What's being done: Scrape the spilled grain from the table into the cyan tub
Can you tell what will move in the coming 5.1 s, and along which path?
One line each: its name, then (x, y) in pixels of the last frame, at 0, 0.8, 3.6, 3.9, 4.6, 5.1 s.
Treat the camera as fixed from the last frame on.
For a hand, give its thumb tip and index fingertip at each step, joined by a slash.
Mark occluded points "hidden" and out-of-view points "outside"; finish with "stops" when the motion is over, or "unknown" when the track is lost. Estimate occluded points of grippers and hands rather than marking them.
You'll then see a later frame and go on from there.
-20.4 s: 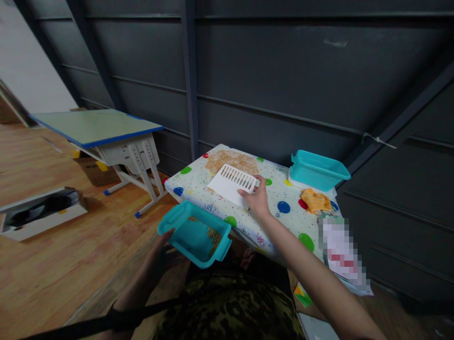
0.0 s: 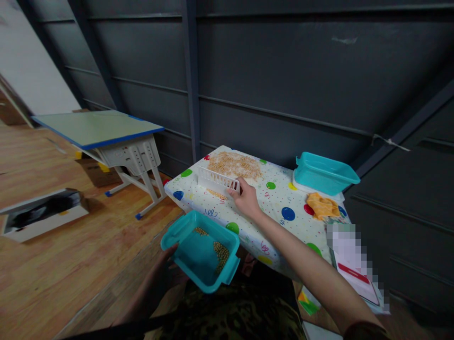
white slotted plastic scraper: (219, 182) (216, 195) (240, 221) (234, 221) (223, 210) (259, 192)
right hand: (229, 189)/(234, 190) (229, 202)/(232, 209) (251, 237)/(246, 238) (246, 236)/(240, 241) (235, 223)/(230, 225) (270, 205)/(267, 209)

